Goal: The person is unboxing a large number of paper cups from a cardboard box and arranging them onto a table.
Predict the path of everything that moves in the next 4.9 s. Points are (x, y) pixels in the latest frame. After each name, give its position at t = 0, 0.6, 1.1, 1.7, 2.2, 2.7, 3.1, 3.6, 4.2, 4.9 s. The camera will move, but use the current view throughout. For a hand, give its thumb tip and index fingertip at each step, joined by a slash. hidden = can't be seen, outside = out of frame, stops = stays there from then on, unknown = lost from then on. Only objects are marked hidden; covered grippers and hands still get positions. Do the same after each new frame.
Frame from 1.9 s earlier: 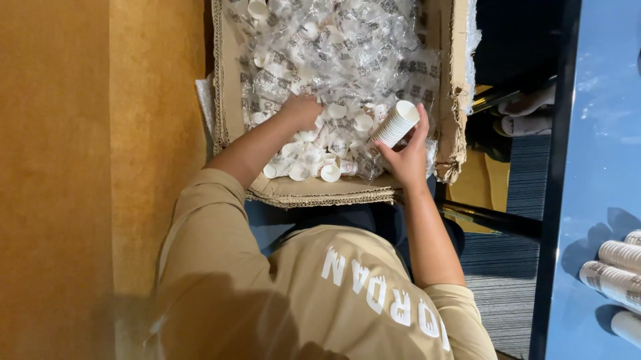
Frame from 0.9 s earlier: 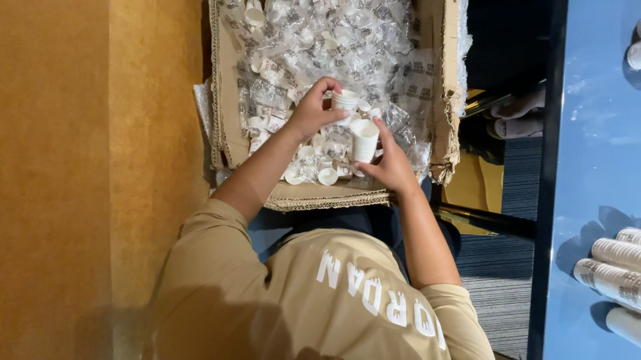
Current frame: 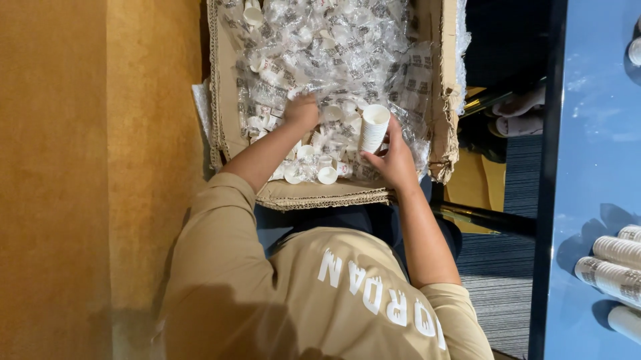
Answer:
stack of white paper cups: (374, 128) (361, 135) (366, 143) (406, 119) (413, 120) (420, 121) (475, 127) (439, 137) (441, 140) (496, 151)
white paper cup: (297, 94) (331, 102) (365, 131) hidden hidden hidden hidden hidden hidden hidden
clear printed plastic sleeve: hidden hidden hidden hidden (360, 87) (362, 125) (384, 140) (375, 146) (377, 151) (387, 152)
left hand: (320, 110)/(319, 92) (324, 104)/(322, 87) (366, 139)/(377, 116) (353, 130)/(353, 124) (364, 90)/(364, 75) (351, 138)/(360, 103) (365, 157)/(375, 118) (377, 159)/(379, 126) (377, 163)/(385, 131) (368, 164)/(390, 143)
right hand: (362, 154)/(387, 110) (361, 161)/(374, 117) (361, 164)/(375, 119) (381, 137)/(440, 107) (387, 135)/(452, 111) (396, 133)/(460, 115) (436, 127)/(540, 140) (405, 153)/(505, 130) (407, 161)/(494, 126) (460, 159)/(552, 141)

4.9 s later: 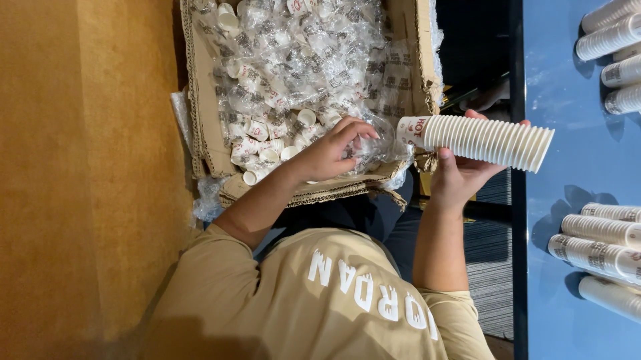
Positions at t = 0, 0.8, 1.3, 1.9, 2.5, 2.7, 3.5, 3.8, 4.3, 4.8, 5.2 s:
stack of white paper cups: (476, 139) (470, 138) (432, 142) (424, 144) (437, 145) (437, 150) (424, 181) (410, 179) (390, 177) (382, 171) (375, 172)
clear printed plastic sleeve: (373, 146) (373, 140) (366, 152) (370, 147) (374, 151) (369, 158) (374, 175) (379, 175) (387, 174) (384, 176) (383, 177)
left hand: (354, 159)/(375, 137) (357, 154)/(368, 131) (361, 165)/(373, 133) (362, 154)/(375, 131) (368, 161)/(372, 131) (376, 179)/(385, 138) (382, 195)/(398, 141) (388, 195)/(399, 140) (394, 199)/(399, 137) (383, 190)/(395, 145) (376, 188)/(391, 152)
right hand: (443, 148)/(525, 127) (441, 147)/(519, 125) (399, 152)/(473, 129) (394, 160)/(453, 124) (407, 159)/(464, 131) (413, 163)/(472, 135) (454, 207)/(499, 171) (421, 204)/(443, 164) (380, 198)/(391, 155) (397, 171)/(401, 156) (393, 171)/(400, 163)

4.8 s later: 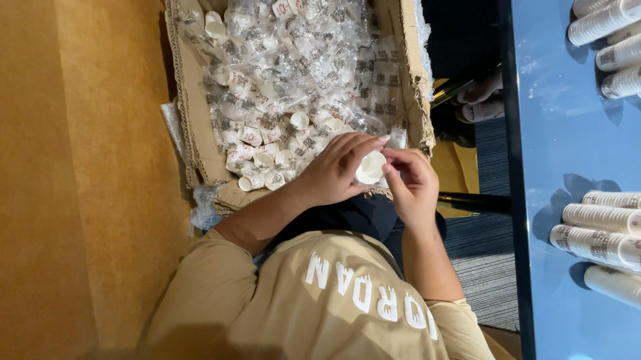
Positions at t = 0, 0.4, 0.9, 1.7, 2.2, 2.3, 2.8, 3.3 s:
stack of white paper cups: (371, 167) (365, 168) (365, 163) (341, 165) (349, 163) (347, 160) (356, 164) (359, 177)
clear printed plastic sleeve: (373, 172) (373, 173) (373, 171) (343, 158) (355, 155) (351, 151) (360, 158) (361, 156)
left hand: (374, 186)/(380, 141) (367, 185)/(378, 147) (372, 182)/(382, 154) (346, 139)/(351, 130) (355, 158)/(352, 144) (354, 158)/(340, 140) (364, 186)/(357, 170) (371, 169)/(371, 163)
right hand: (386, 166)/(389, 151) (383, 167)/(390, 158) (386, 166)/(396, 160) (384, 161)/(390, 150) (350, 166)/(363, 148) (350, 164)/(364, 155) (362, 168)/(376, 171) (370, 159)/(375, 149)

